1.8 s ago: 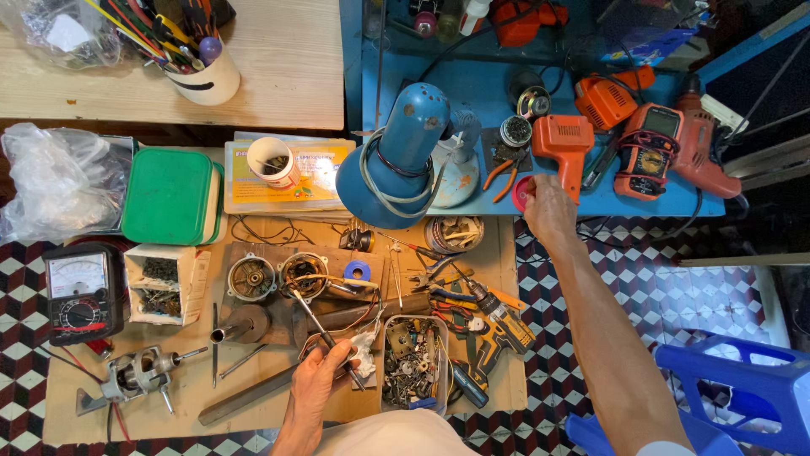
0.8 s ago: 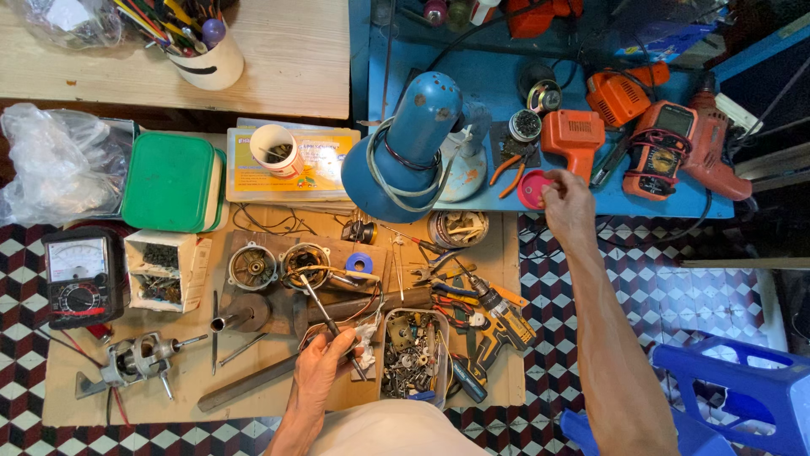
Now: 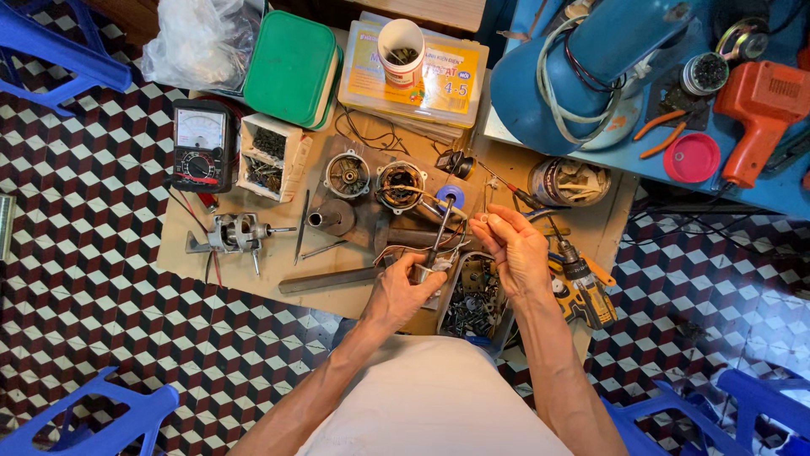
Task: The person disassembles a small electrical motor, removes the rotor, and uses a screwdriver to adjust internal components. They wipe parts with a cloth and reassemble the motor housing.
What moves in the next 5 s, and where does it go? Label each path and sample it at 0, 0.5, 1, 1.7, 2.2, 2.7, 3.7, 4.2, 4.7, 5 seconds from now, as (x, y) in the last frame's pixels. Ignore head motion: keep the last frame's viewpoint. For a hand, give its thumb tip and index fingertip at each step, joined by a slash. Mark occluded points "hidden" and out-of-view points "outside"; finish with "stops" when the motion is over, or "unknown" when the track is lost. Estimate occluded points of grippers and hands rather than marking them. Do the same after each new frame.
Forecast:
metal rotor with long shaft: (433, 255) (440, 266) (441, 267) (443, 264) (446, 251) (444, 241) (473, 231) (464, 229) (453, 224) (454, 224)
left hand: (442, 276)/(431, 263) (446, 288)/(432, 268) (445, 291)/(434, 268) (444, 285)/(431, 261) (448, 271)/(435, 245) (448, 259)/(437, 232) (401, 226)/(394, 215) (405, 215)/(398, 209) (369, 191)/(380, 211) (374, 184)/(393, 212)
right hand: (497, 217)/(490, 208) (494, 210)/(490, 202) (487, 210)/(484, 203) (495, 217)/(494, 209) (478, 221)/(485, 207) (480, 228)/(483, 213) (480, 249)/(489, 232) (476, 236)/(477, 228) (466, 229)/(467, 226) (466, 228)/(468, 227)

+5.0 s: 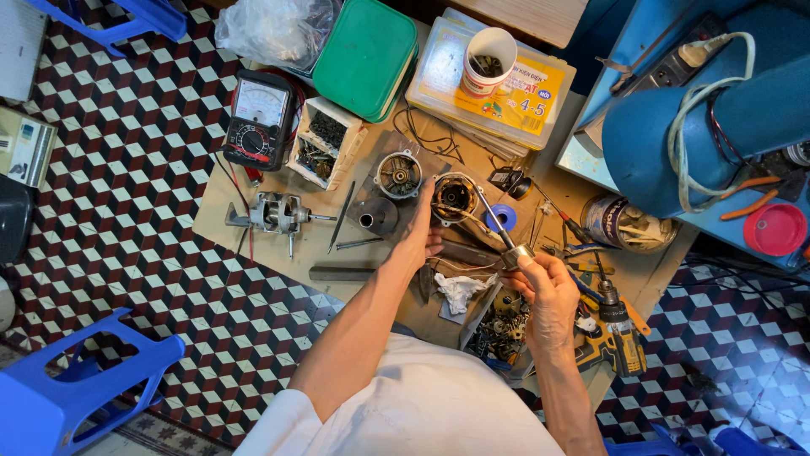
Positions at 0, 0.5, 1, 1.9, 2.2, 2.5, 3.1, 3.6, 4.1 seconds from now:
metal rotor with long shaft: (511, 250) (504, 211) (495, 215) (525, 300) (522, 286) (508, 274) (501, 270) (506, 271) (503, 260)
motor housing with wound stator: (453, 196) (449, 200) (451, 203) (459, 239) (464, 243) (464, 243) (475, 247) stops
left hand: (427, 186)/(437, 214) (418, 176)/(453, 218) (426, 178)/(457, 197) (435, 219)/(477, 226) (439, 221)/(480, 229) (441, 222)/(478, 231) (450, 230)/(476, 240) (456, 231)/(485, 245) (454, 224)/(483, 237)
right hand: (527, 259)/(524, 254) (514, 222)/(517, 217) (501, 226)/(504, 226) (528, 317)/(540, 302) (513, 293)/(533, 283) (501, 282)/(524, 274) (498, 282)/(515, 266) (511, 285)/(527, 274) (519, 266)/(534, 277)

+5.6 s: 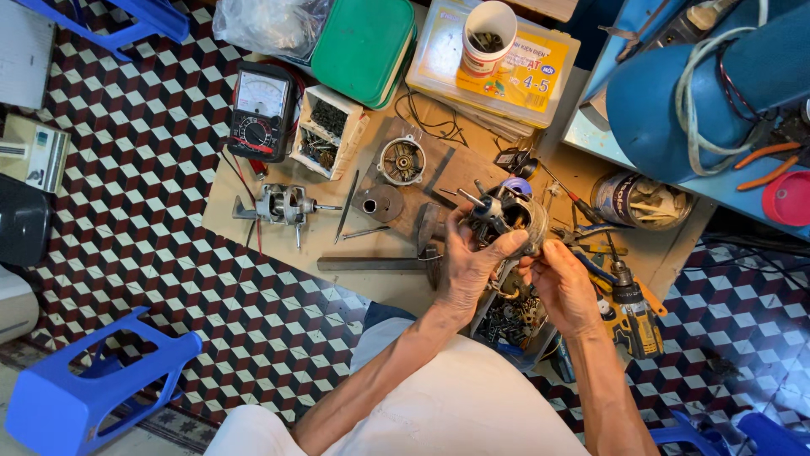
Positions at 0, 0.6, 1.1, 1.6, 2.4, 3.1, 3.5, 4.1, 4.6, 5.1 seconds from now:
metal rotor with long shaft: (504, 220) (508, 229) (508, 222) (486, 201) (473, 186) (495, 187) stops
motor housing with wound stator: (510, 220) (497, 222) (495, 220) (481, 202) (472, 187) (476, 194) (473, 197) stops
left hand: (515, 239)/(480, 207) (473, 214)/(489, 223) (466, 199)/(505, 212) (452, 193)/(492, 202) (441, 174)/(487, 186) (451, 174)/(481, 187) (449, 180)/(478, 196) stops
right hand: (551, 243)/(535, 250) (551, 233)/(542, 265) (562, 218)/(552, 232) (523, 219)/(529, 199) (515, 198)/(522, 180) (523, 190)/(538, 170) (519, 182)/(523, 169) (518, 185)/(525, 175) (519, 189)/(527, 182) (519, 190)/(526, 185)

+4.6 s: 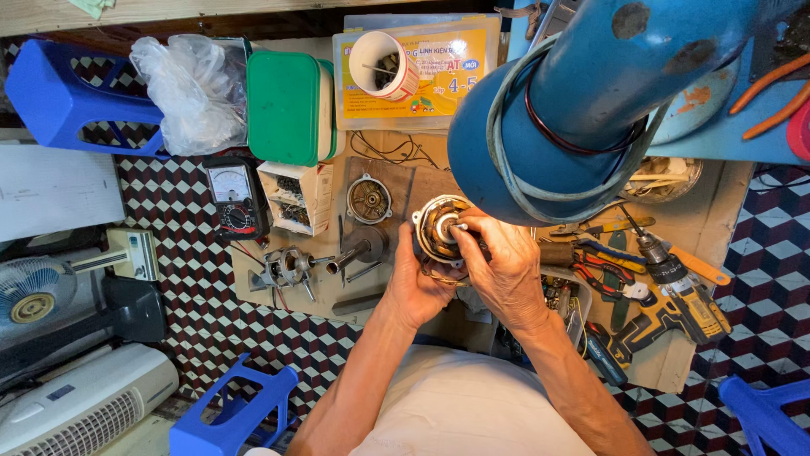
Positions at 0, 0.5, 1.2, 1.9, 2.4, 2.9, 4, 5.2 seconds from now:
metal rotor with long shaft: (449, 228) (449, 230) (499, 242) (526, 234) (527, 238) (525, 236) (522, 231) (511, 227)
motor housing with wound stator: (444, 231) (445, 232) (516, 246) (544, 245) (547, 247) (547, 247) (543, 239) (534, 234)
left hand: (411, 219)/(448, 225) (410, 220)/(449, 224) (520, 265)/(485, 221) (562, 262)/(506, 221) (570, 277)/(506, 221) (561, 281)/(513, 215) (558, 271)/(516, 199) (540, 259)/(505, 201)
right hand: (458, 234)/(464, 224) (460, 234)/(466, 226) (563, 257)/(554, 241) (583, 265)/(564, 248) (586, 267)/(567, 252) (583, 266)/(578, 243) (593, 246)/(589, 217) (588, 242)/(583, 218)

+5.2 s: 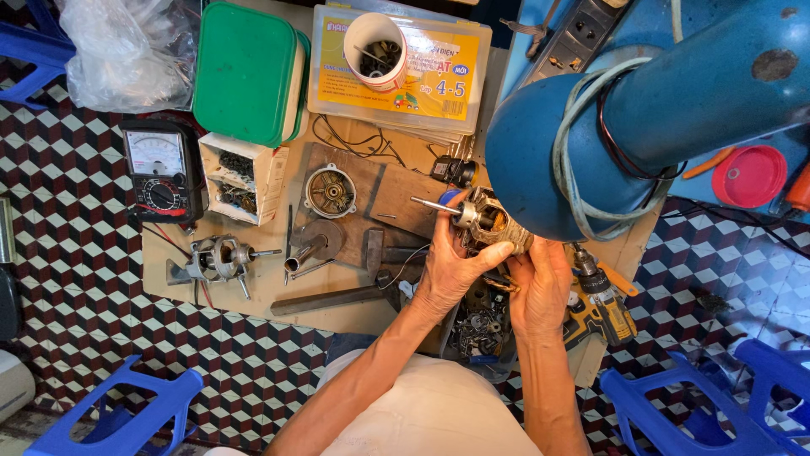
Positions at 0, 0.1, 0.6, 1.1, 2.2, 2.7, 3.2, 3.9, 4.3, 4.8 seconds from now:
metal rotor with long shaft: (473, 217) (474, 216) (479, 225) (471, 228) (404, 209) stops
motor housing with wound stator: (495, 224) (495, 224) (498, 232) (492, 232) (395, 209) (390, 210) stops
left hand: (505, 249)/(468, 190) (504, 249)/(469, 190) (510, 264)/(471, 194) (503, 269)/(466, 198) (358, 193)/(407, 193) (354, 191)/(404, 195) (355, 189)/(403, 196) (355, 186)/(400, 198) stops
right hand: (541, 235)/(535, 212) (540, 234)/(533, 213) (542, 236)/(530, 212) (536, 237)/(524, 213) (421, 218)/(426, 198) (418, 219)/(425, 200) (422, 218)/(429, 203) stops

